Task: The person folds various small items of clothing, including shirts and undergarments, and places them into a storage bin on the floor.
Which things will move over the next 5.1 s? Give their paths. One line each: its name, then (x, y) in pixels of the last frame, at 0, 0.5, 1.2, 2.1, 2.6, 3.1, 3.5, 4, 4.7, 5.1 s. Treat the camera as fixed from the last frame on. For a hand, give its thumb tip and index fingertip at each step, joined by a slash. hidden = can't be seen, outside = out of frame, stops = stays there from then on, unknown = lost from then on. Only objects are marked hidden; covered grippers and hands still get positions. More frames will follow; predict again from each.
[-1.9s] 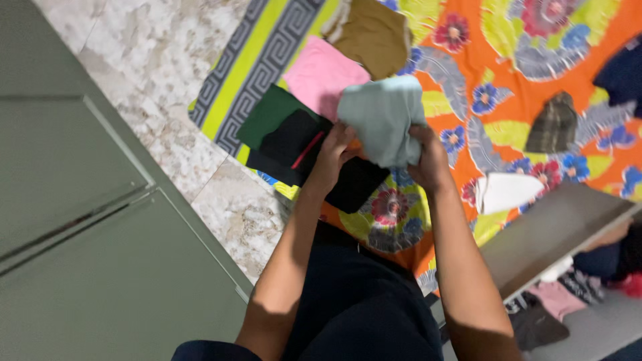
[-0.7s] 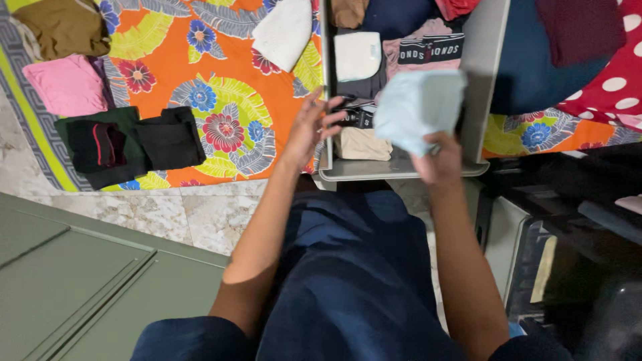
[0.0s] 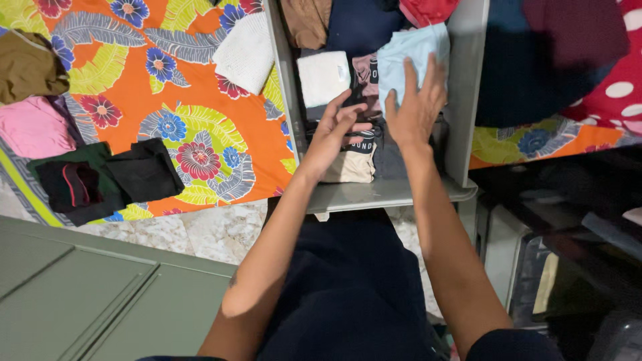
light blue underwear: (412, 65) (398, 104) stops
white knit cap: (246, 52) (246, 52) (242, 72) (308, 23) (306, 28) (360, 131) (337, 182) (191, 146) (205, 142) (205, 142)
pink underwear: (33, 126) (33, 126) (33, 126) (33, 126) (33, 126) (33, 126) (33, 126) (33, 126) (33, 126) (39, 143)
left hand: (351, 114)/(349, 92) (264, 106)/(268, 99) (235, 88)/(238, 80) (266, 50)/(233, 11) (280, 48)/(271, 9) (321, 154)/(310, 104) (307, 198)/(310, 183) (164, 187)/(133, 177) (62, 204)/(59, 198) (54, 209)/(55, 200)
right hand: (391, 93)/(409, 57) (324, 113)/(325, 88) (271, 149)/(268, 141) (333, 30)/(339, 21) (321, 34)/(332, 17) (377, 126)/(371, 109) (331, 195)/(332, 171) (219, 170)/(226, 142) (54, 180)/(17, 156) (58, 163)/(36, 148)

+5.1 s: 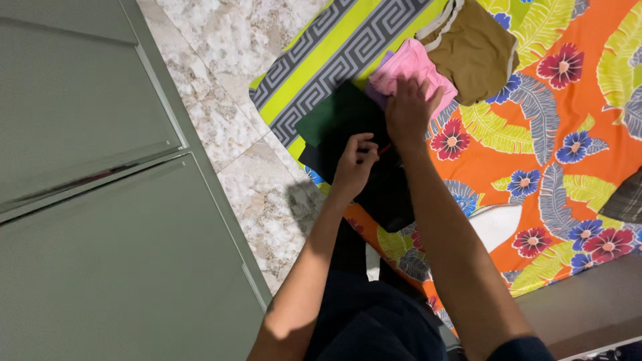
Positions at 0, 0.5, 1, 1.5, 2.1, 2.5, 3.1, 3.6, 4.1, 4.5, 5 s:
pink underwear: (412, 76) (492, 125) (612, 316) outside (622, 349) (597, 340) outside stops
purple Bonds underwear: (376, 88) (376, 88) (376, 88) (376, 88) (376, 88) (376, 88) (376, 88) (433, 146) (456, 199) (539, 302) outside
left hand: (375, 150)/(372, 135) (391, 138)/(391, 125) (565, 266)/(573, 251) (583, 336)/(593, 330) (604, 342)/(614, 334) (594, 336)/(605, 328) (497, 243)/(498, 228) (423, 142)/(402, 130) (447, 192)/(445, 172) (523, 296)/(550, 265) outside/(609, 350)
right hand: (390, 98)/(403, 73) (525, 140)/(493, 117) (609, 334)/(606, 305) outside (602, 325)/(627, 334) (600, 322)/(623, 332) (512, 285)/(525, 276) (451, 168)/(451, 162) (468, 223)/(473, 206) (534, 323)/(543, 300) outside/(584, 356)

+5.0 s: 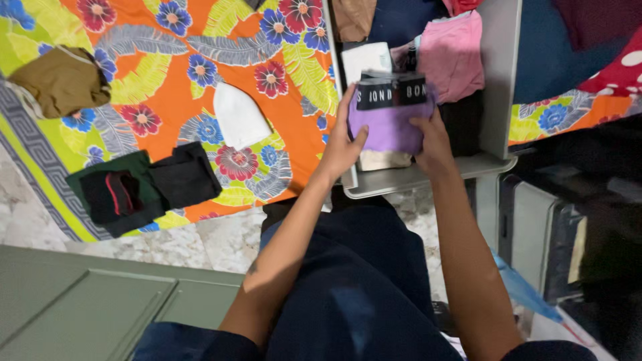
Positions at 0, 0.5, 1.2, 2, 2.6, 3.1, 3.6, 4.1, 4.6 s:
purple Bonds underwear: (391, 113) (378, 95) (395, 92) stops
mustard brown underwear: (58, 82) (58, 82) (58, 82) (85, 138) (101, 192) (268, 203) (461, 117) (499, 60) (500, 51)
left hand: (366, 130)/(352, 86) (360, 133)/(345, 102) (304, 150)/(291, 131) (106, 142)/(120, 143) (122, 197)/(118, 178) (258, 206)/(260, 178) (441, 126)/(436, 96) (450, 109)/(440, 79) (450, 91)/(444, 59)
right hand: (413, 122)/(417, 96) (390, 106)/(407, 83) (342, 113)/(352, 92) (107, 206)/(102, 195) (193, 184)/(194, 174) (292, 213)/(295, 184) (476, 135)/(479, 108) (472, 105)/(499, 63) (462, 80)/(479, 27)

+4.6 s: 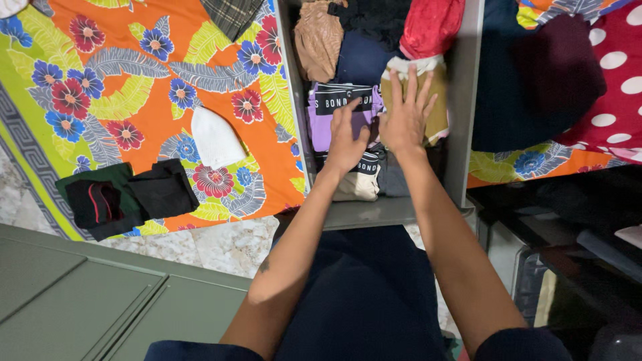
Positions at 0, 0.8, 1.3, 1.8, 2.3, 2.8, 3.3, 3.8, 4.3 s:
left hand: (365, 131)/(358, 100) (379, 84)/(392, 50) (375, 76)/(386, 56) (370, 103)/(364, 76) (370, 105)/(366, 79) (382, 140)/(361, 117) (381, 139)/(361, 114) (274, 179)/(277, 168) (206, 141)/(196, 140)
right hand: (384, 119)/(394, 71) (382, 94)/(395, 62) (384, 102)/(397, 73) (389, 98)/(403, 62) (392, 101)/(400, 67) (400, 136)/(418, 104) (399, 135)/(419, 109) (305, 162)/(302, 157) (243, 169)/(241, 165)

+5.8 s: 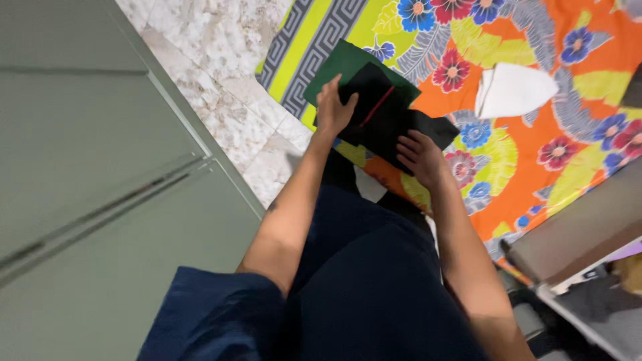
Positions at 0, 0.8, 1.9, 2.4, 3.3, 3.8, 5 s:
black underwear with red stripes: (369, 100) (360, 111) (507, 303) (552, 311) (574, 266) (575, 257) (585, 270)
left hand: (356, 95)/(338, 73) (353, 99)/(345, 85) (528, 306)/(536, 292) (558, 314)/(573, 290) (567, 274)/(590, 261) (565, 281)/(579, 259) (406, 145)/(399, 139)
right hand: (420, 133)/(411, 130) (370, 126)/(374, 121) (511, 319)/(518, 310) (565, 331)/(569, 323) (575, 273)/(580, 263) (576, 285)/(584, 277) (455, 187)/(455, 179)

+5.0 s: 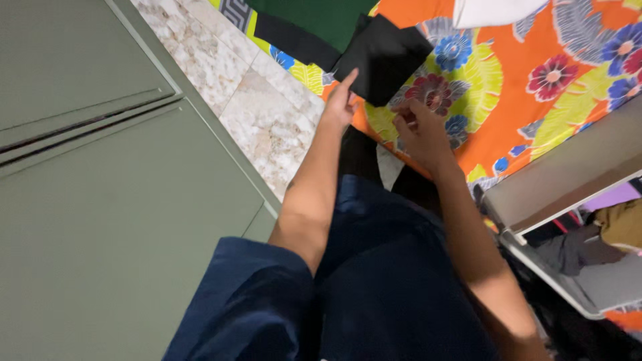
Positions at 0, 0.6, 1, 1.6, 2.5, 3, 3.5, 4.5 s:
plain black folded garment: (382, 59) (405, 109) (469, 166) (576, 256) (590, 243) (582, 249) stops
left hand: (357, 81)/(351, 75) (387, 122)/(390, 107) (446, 185)/(454, 157) (588, 257)/(608, 225) (590, 241)/(619, 219) (565, 260)/(620, 248) (552, 240)/(590, 233) (348, 116)/(341, 100)
right hand: (396, 119)/(397, 110) (442, 136)/(413, 128) (487, 188)/(493, 168) (614, 278)/(610, 260) (594, 262)/(627, 263) (594, 278)/(641, 250) (560, 267)/(611, 238) (410, 123)/(412, 114)

